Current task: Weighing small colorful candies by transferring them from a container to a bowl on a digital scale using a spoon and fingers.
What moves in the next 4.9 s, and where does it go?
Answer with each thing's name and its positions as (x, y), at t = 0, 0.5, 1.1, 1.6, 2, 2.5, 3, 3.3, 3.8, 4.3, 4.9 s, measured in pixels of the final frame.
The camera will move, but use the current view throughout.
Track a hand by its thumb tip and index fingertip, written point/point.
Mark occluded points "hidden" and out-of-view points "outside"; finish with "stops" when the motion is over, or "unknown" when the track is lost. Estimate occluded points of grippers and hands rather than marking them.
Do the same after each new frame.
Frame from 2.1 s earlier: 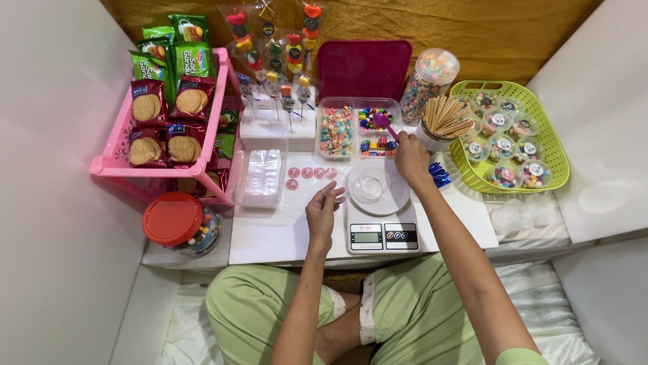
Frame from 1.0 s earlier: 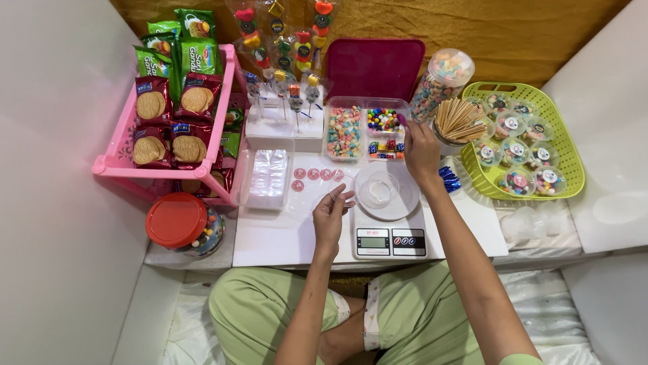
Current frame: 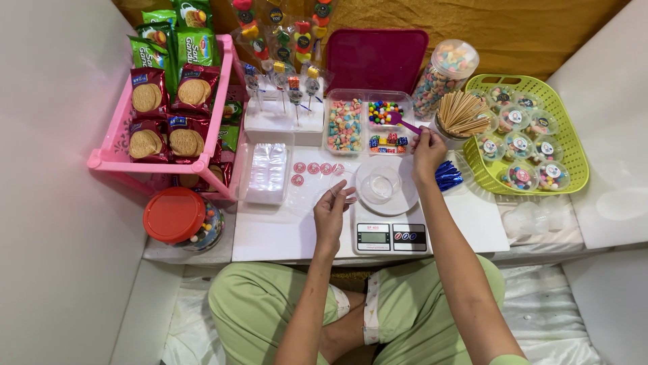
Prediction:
purple plastic spoon: (406, 124) (404, 125) (409, 126) (409, 126) (413, 137) (412, 191) (403, 126) (392, 122) (398, 125) (408, 179) (413, 123)
round blue candy: hidden hidden hidden hidden hidden hidden hidden hidden hidden (389, 173) (376, 178)
right hand: (427, 129)/(420, 126) (428, 133)/(420, 131) (433, 136)/(425, 134) (436, 137)/(428, 134) (448, 147)/(438, 144) (444, 204)/(438, 196) (424, 134)/(418, 128) (410, 125)/(404, 122) (429, 134)/(421, 131) (449, 185)/(440, 180) (423, 132)/(421, 125)

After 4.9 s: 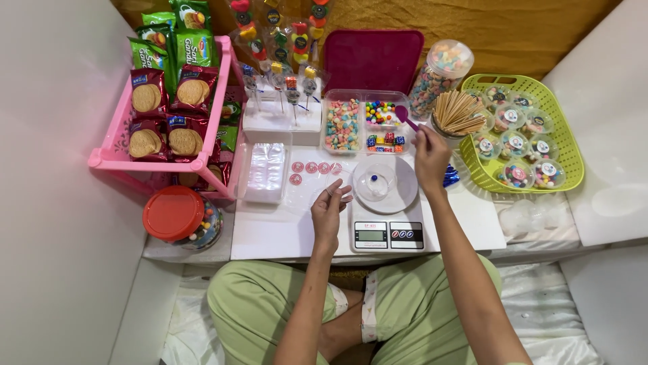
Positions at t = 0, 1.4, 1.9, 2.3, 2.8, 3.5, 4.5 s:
purple plastic spoon: (410, 122) (403, 120) (402, 122) (406, 122) (406, 176) (396, 124) (396, 119)
round yellow-orange candy: hidden hidden hidden hidden (388, 171) (370, 183) (370, 183)
right hand: (421, 131)/(419, 124) (412, 125)/(410, 120) (425, 127)/(418, 123) (435, 133)/(427, 129) (442, 189)/(434, 182) (412, 129)/(410, 126) (425, 125)/(416, 122)

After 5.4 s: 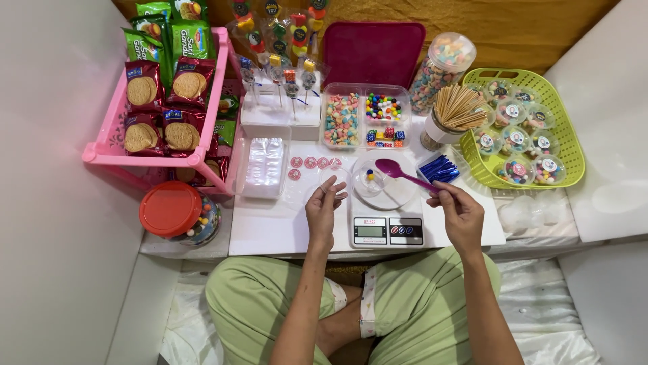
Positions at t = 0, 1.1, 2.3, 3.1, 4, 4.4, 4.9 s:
purple plastic spoon: (407, 176) (398, 115) (398, 116) (411, 170) (427, 141) (397, 116) (397, 116)
right hand: (441, 191)/(435, 183) (415, 117)/(407, 111) (423, 123)/(415, 118) (455, 181)/(442, 172) (457, 159)/(448, 147) (407, 124)/(402, 115) (420, 122)/(412, 116)

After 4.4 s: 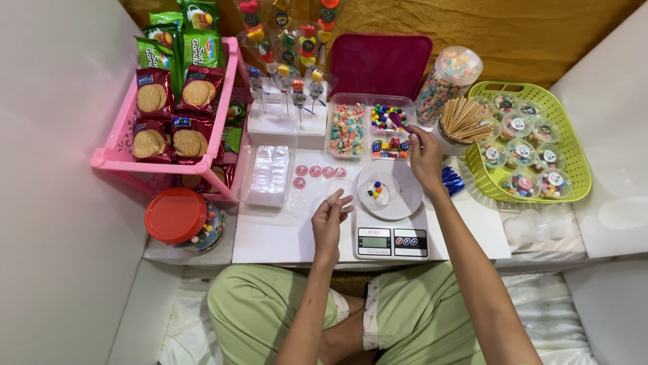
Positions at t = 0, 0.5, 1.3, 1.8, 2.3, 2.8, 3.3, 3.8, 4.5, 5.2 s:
purple plastic spoon: (403, 126) (403, 125) (410, 130) (415, 167) (407, 192) (407, 125) (399, 121) (401, 125) (403, 127) (410, 180)
right hand: (414, 134)/(409, 125) (426, 131)/(418, 125) (438, 142)/(429, 135) (459, 178)/(445, 170) (434, 215)/(425, 203) (425, 126)/(418, 122) (416, 115)/(407, 115) (433, 125)/(421, 123) (435, 134)/(423, 129) (457, 182)/(441, 178)

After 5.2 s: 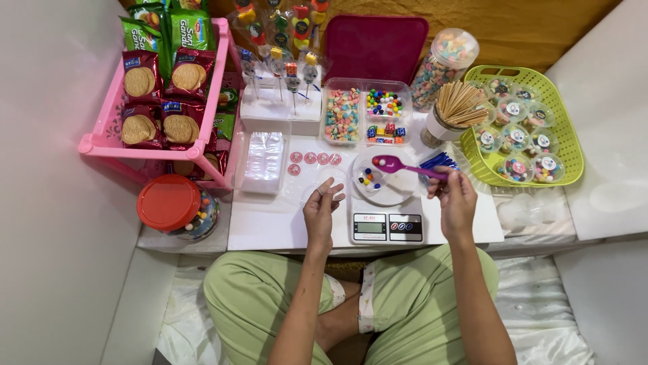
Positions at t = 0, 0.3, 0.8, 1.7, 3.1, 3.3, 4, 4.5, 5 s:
purple plastic spoon: (408, 168) (402, 179) (427, 144) (398, 112) (407, 121) (410, 133) (402, 181) stops
right hand: (456, 170)/(439, 167) (441, 189)/(426, 181) (452, 166)/(444, 156) (422, 116)/(412, 110) (439, 134)/(429, 126) (451, 144)/(439, 137) (443, 188)/(429, 181) (441, 188)/(427, 182) (434, 190)/(423, 184)

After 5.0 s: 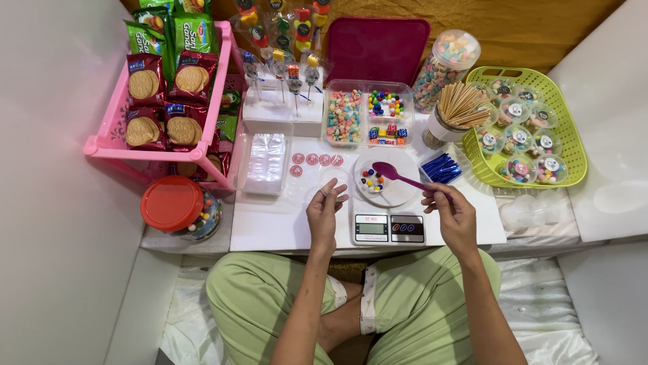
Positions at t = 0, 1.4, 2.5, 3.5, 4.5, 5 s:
purple plastic spoon: (403, 178) (387, 109) (402, 116) (404, 117) (401, 180) (402, 181)
right hand: (437, 191)/(426, 185) (390, 120)/(384, 113) (427, 123)/(418, 118) (436, 130)/(427, 123) (441, 184)/(429, 178) (438, 187)/(428, 182)

